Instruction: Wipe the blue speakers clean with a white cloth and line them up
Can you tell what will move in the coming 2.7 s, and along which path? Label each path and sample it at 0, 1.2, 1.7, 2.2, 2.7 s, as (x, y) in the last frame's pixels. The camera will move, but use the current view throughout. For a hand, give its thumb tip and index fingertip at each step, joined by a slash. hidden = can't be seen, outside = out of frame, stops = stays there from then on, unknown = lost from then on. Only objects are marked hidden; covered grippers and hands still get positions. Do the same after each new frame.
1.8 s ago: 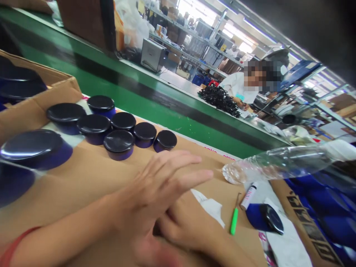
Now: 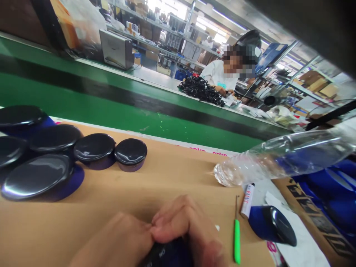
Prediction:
blue speaker with black base: (167, 254) hidden (163, 261) (159, 243) (157, 229)

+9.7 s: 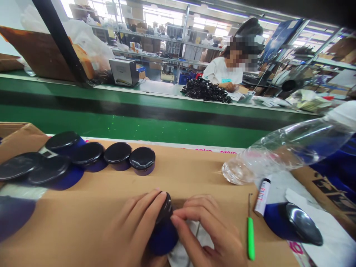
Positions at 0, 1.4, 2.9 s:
blue speaker with black base: (163, 225) (163, 230) (172, 238)
left hand: (152, 225)/(163, 196) (158, 233)/(161, 205) (134, 260)/(161, 214)
right hand: (178, 219)/(176, 221) (204, 189)/(201, 220) (194, 201)/(192, 226)

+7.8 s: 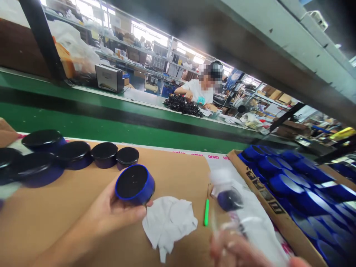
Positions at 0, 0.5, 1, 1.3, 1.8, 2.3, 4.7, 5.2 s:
blue speaker with black base: (135, 185) (136, 189) (143, 200) (146, 208) (155, 232) (156, 234) stops
white wiping cloth: (169, 222) (169, 222) (169, 222) (169, 222) (177, 214) (187, 220) (172, 215) (168, 209)
clear plastic bottle with white cap: hidden hidden (267, 174) (213, 154) (222, 146) stops
left hand: (148, 203)/(141, 178) (152, 199)/(144, 175) (155, 213)/(151, 183) (155, 217)/(154, 192) (165, 236)/(167, 205) (161, 236)/(167, 209) (155, 236)/(171, 212) unknown

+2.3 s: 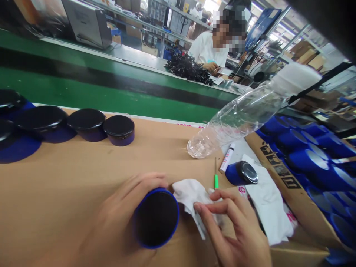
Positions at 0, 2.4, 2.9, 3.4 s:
white wiping cloth: (195, 200) (176, 194) (172, 190) (183, 177)
right hand: (195, 208)/(199, 212) (181, 208)/(169, 193) (166, 230)/(143, 217) (197, 201)/(189, 182)

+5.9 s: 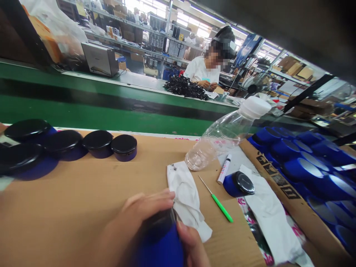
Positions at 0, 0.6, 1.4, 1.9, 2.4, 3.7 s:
blue speaker with black base: (160, 239) (157, 235) (157, 248) (156, 248) (155, 245) (160, 240)
left hand: (151, 218)/(173, 207) (166, 234)/(171, 194) (160, 226)/(185, 223) (172, 255)/(174, 210) (165, 246)/(179, 212) (159, 231)/(165, 200)
right hand: (176, 213)/(150, 208) (152, 246)/(169, 188) unknown

